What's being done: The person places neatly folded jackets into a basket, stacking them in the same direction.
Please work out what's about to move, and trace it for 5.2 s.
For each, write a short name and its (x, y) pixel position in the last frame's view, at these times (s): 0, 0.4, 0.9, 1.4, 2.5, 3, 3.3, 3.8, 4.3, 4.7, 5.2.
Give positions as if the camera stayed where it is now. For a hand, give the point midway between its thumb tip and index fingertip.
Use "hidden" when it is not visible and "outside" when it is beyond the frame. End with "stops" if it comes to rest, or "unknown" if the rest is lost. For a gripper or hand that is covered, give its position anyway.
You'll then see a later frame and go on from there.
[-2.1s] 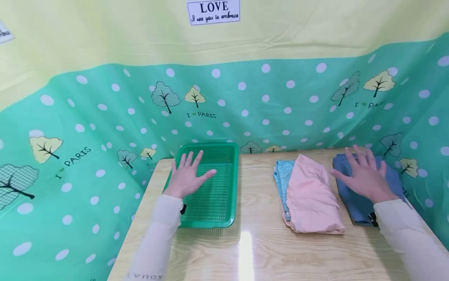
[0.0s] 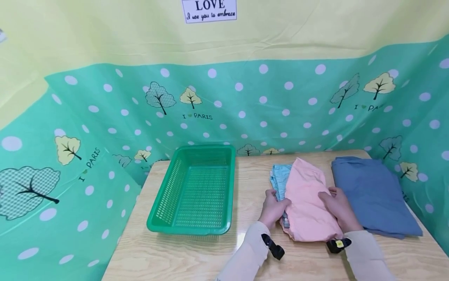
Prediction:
folded pink and light blue clothes bundle: (306, 201) (305, 202) (307, 205) (307, 206) (303, 209) (302, 205) (299, 202) (291, 193) (280, 189) (269, 187) (253, 183)
left hand: (282, 197) (282, 199) (290, 200) (293, 200) (287, 203) (281, 198) (280, 193) (270, 184) (257, 180) (245, 176) (229, 172)
right hand: (326, 190) (325, 193) (321, 196) (320, 195) (318, 196) (317, 193) (315, 188) (307, 179) (297, 174) (286, 173) (270, 169)

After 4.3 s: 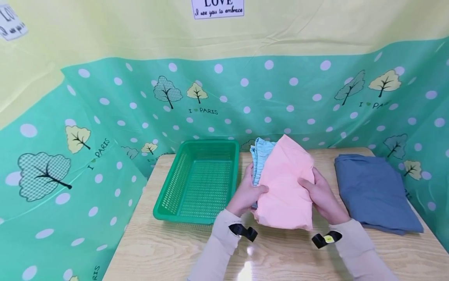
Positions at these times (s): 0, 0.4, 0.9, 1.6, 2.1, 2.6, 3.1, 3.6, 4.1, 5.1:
folded pink and light blue clothes bundle: (283, 183) (271, 181) (256, 176) (238, 172) (226, 170) (217, 169) (211, 169) (207, 171) (206, 172) (205, 180)
left hand: (261, 174) (249, 170) (233, 165) (217, 164) (204, 163) (195, 163) (188, 163) (186, 165) (186, 166) (183, 177)
right hand: (300, 170) (289, 168) (273, 163) (254, 159) (241, 159) (232, 160) (225, 160) (221, 162) (217, 160) (217, 165)

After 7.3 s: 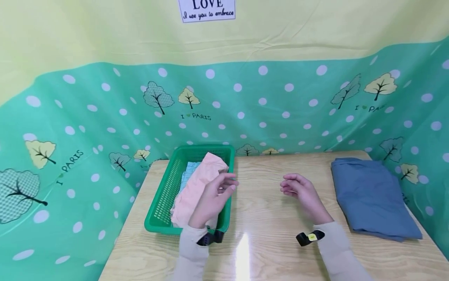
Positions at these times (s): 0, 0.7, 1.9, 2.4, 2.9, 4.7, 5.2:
folded dark blue jacket: (373, 197) (373, 197) (373, 197) (365, 195) (356, 195) (340, 199) (338, 199)
left hand: (235, 182) (282, 201) (331, 212) (337, 205) (337, 204) (322, 201) (321, 204)
right hand: (283, 180) (335, 181) unknown

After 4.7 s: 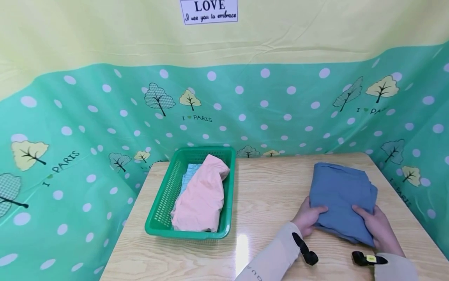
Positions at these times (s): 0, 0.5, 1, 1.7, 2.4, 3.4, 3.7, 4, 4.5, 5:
folded dark blue jacket: (342, 202) (340, 202) (336, 202) (322, 195) (308, 191) (278, 186) (270, 186) (262, 186) (248, 187) (236, 179)
left hand: (324, 204) (323, 206) (317, 205) (303, 199) (287, 186) (256, 182) (249, 184) (240, 184) (226, 185) (212, 177)

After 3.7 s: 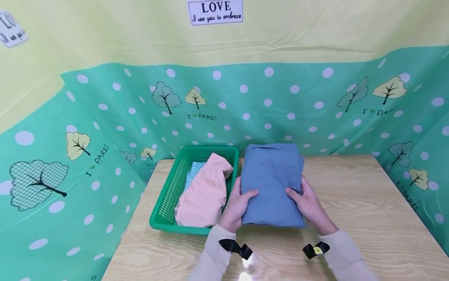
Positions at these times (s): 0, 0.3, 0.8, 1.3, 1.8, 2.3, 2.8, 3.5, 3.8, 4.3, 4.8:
folded dark blue jacket: (272, 184) (264, 184) (250, 184) (238, 177) (222, 171) (212, 171) (206, 172) (204, 181) stops
left hand: (251, 182) (242, 181) (229, 182) (215, 174) (201, 168) (190, 167) (184, 169) (181, 180) (181, 182) (191, 182) (203, 181)
right hand: (288, 178) (279, 178) (266, 180) (253, 174) (238, 170) (227, 170) (222, 170) (225, 176) (223, 179) (215, 185) (211, 183)

